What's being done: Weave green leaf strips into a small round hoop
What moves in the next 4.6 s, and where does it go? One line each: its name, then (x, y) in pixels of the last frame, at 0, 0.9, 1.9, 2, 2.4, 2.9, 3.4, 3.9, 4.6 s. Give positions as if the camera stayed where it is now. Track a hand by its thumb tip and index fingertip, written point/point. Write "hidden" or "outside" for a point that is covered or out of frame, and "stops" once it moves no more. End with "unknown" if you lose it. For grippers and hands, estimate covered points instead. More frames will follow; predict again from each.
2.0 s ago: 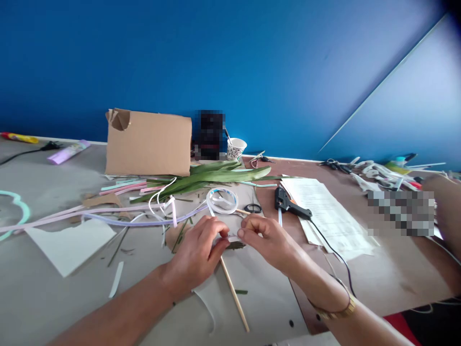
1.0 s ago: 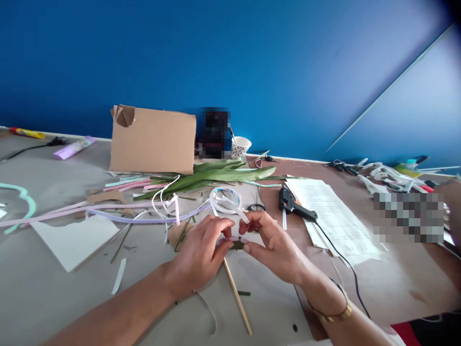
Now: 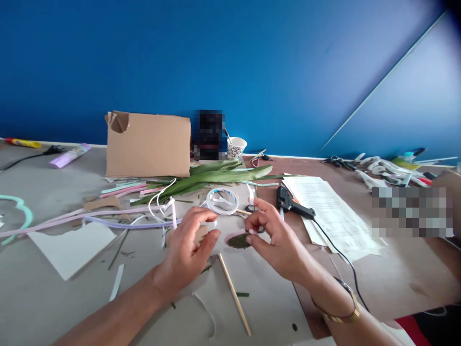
small pink hoop with woven green leaf strips: (239, 240) (249, 259) (231, 241) (231, 241) (229, 247) (226, 250) (220, 239) (216, 238) (214, 239)
short white tape strip: (251, 194) (251, 200) (242, 184) (244, 182) (234, 188) (227, 190) (231, 188) (233, 189) (230, 195)
left hand: (214, 231)/(216, 221) (226, 245)/(229, 239) (225, 233)/(222, 231) (224, 232)/(221, 230) (222, 239)/(226, 234) (220, 236)/(228, 227) (218, 224)/(223, 218) (216, 228)/(228, 217) (219, 229)/(226, 218)
right hand: (252, 237)/(249, 203) (259, 252)/(249, 209) (246, 232)/(239, 193) (257, 231)/(239, 194) (242, 261)/(231, 196) (237, 258)/(223, 202) (224, 243)/(228, 197) (217, 243)/(227, 196) (221, 248)/(225, 203)

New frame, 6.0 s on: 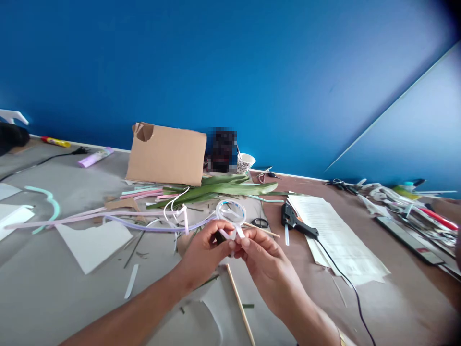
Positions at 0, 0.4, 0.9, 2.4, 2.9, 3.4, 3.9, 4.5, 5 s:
small pink hoop with woven green leaf strips: (224, 237) (225, 237) (224, 238) (224, 239) (224, 240) (224, 239) (225, 241) (226, 249) (224, 251)
short white tape strip: (240, 232) (238, 233) (237, 234) (235, 227) (232, 231) (235, 233) (235, 236) (233, 242) (236, 241)
left hand: (240, 240)/(234, 234) (240, 241)/(234, 234) (239, 242)/(234, 235) (239, 241)/(238, 235) (237, 242)/(237, 235) (239, 246)/(236, 235) (238, 249)/(234, 241) (235, 252)/(234, 243) (228, 251)/(229, 253)
right hand: (245, 239)/(244, 245) (241, 241)/(240, 248) (241, 240)/(240, 249) (238, 233)/(237, 239) (236, 237)/(238, 247) (241, 238)/(240, 249) (240, 242)/(239, 253) (232, 249)/(240, 260) (230, 250)/(241, 261)

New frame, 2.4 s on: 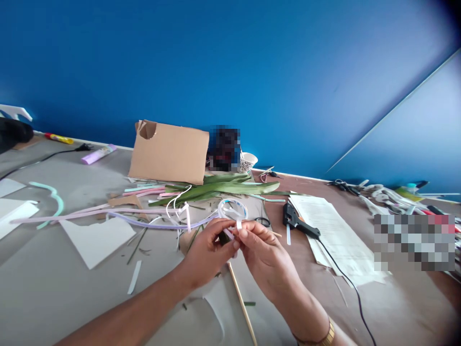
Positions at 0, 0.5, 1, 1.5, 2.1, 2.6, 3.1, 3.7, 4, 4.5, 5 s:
small pink hoop with woven green leaf strips: (227, 236) (227, 238) (227, 237) (228, 239) (229, 247) (227, 249) (229, 249) (230, 248) (228, 249) (221, 241) (217, 229)
short white tape strip: (238, 225) (236, 229) (238, 231) (239, 234) (236, 240) (239, 239) (241, 240) (244, 241) (243, 240) (268, 233) (257, 210)
left hand: (242, 239)/(241, 233) (240, 240)/(239, 234) (241, 244)/(239, 233) (241, 247)/(236, 239) (237, 250)/(237, 241) (231, 249)/(232, 251) (234, 251)/(231, 248) (236, 250)/(231, 246) (236, 251)/(231, 247) (232, 243)/(229, 242) (224, 225)/(220, 229)
right hand: (241, 231)/(240, 237) (240, 235)/(241, 245) (244, 236)/(243, 247) (243, 240)/(242, 251) (235, 247)/(243, 258) (233, 248)/(244, 259) (240, 253)/(248, 259) (247, 254)/(250, 258) (245, 249)/(246, 255) (266, 240)/(258, 233) (241, 241)/(255, 211)

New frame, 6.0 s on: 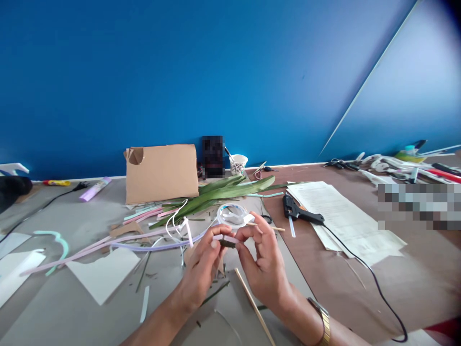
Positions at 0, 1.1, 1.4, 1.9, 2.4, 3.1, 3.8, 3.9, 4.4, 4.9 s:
small pink hoop with woven green leaf strips: (226, 242) (231, 248) (231, 255) (233, 271) (235, 264) (227, 251) (223, 241) (224, 241) (220, 241) (219, 242)
short white tape strip: (249, 218) (250, 221) (246, 223) (240, 218) (247, 212) (240, 218) (233, 231) (232, 232) (228, 234) (223, 235)
left hand: (216, 238)/(229, 233) (226, 247)/(236, 235) (225, 257)/(234, 234) (230, 281)/(242, 232) (235, 266)/(245, 244) (230, 250)/(234, 231) (230, 248)/(230, 231) (231, 249)/(231, 232) (229, 248)/(227, 229) (228, 249)/(230, 232)
right hand: (242, 243)/(251, 215) (247, 246)/(253, 217) (246, 248)/(248, 220) (242, 254)/(240, 219) (246, 244)/(249, 211) (249, 235)/(242, 217) (242, 231)/(240, 232) (240, 231)/(240, 232) (233, 228)/(237, 232) (227, 229)/(233, 235)

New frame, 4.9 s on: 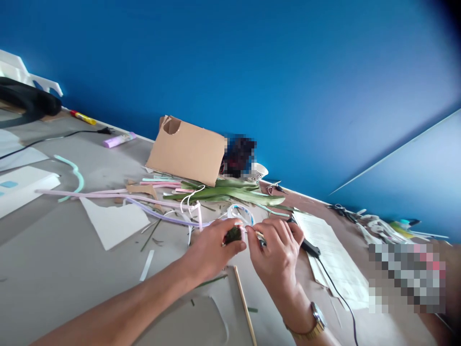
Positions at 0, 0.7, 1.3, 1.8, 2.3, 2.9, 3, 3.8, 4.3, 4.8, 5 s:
short white tape strip: (245, 229) hidden hidden hidden (252, 244) (248, 233) (246, 231) (262, 217) (271, 216) (245, 230) (244, 229)
left hand: (243, 243)/(245, 229) (242, 244)/(245, 233) (241, 244)/(246, 221) (240, 242)/(246, 238) (236, 238)/(244, 230) (240, 243)/(245, 232) (240, 242)/(244, 231) (241, 242)/(245, 230) (241, 240)/(245, 231) (244, 242)/(247, 230) (244, 244)/(250, 233)
right hand: (251, 225)/(254, 232) (249, 228)/(251, 235) (248, 229)/(250, 238) (249, 229)/(249, 238) (249, 238)/(246, 241) (258, 229)/(254, 229) (256, 230)/(252, 229) (253, 241)/(264, 218) (258, 241)/(269, 219) (255, 235)/(254, 234) (254, 232)/(254, 235)

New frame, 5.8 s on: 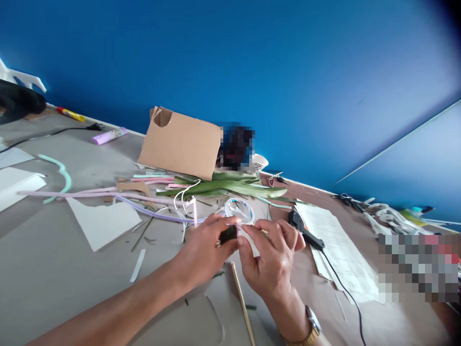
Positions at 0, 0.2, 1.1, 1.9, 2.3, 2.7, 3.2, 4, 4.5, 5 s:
small pink hoop with woven green leaf strips: (229, 234) (229, 233) (229, 233) (232, 238) (231, 238) (236, 240) (236, 258) stops
short white tape strip: hidden hidden hidden hidden hidden (249, 229) (256, 235) (244, 235) (240, 239) (237, 246)
left hand: (236, 239)/(242, 222) (234, 239)/(241, 222) (232, 241)/(238, 213) (237, 244)/(246, 238) (240, 243)/(243, 233) (246, 247)/(250, 229) (248, 254)/(250, 242) (250, 258)/(253, 261) (250, 258)/(251, 263) (252, 257)/(254, 243)
right hand: (244, 236)/(242, 230) (243, 237)/(241, 233) (241, 236)/(239, 234) (246, 237)/(244, 237) (250, 234)/(245, 234) (261, 228)/(252, 235) (270, 225)/(263, 233) (257, 235)/(253, 239) (255, 238)/(252, 243) (258, 249)/(252, 248)

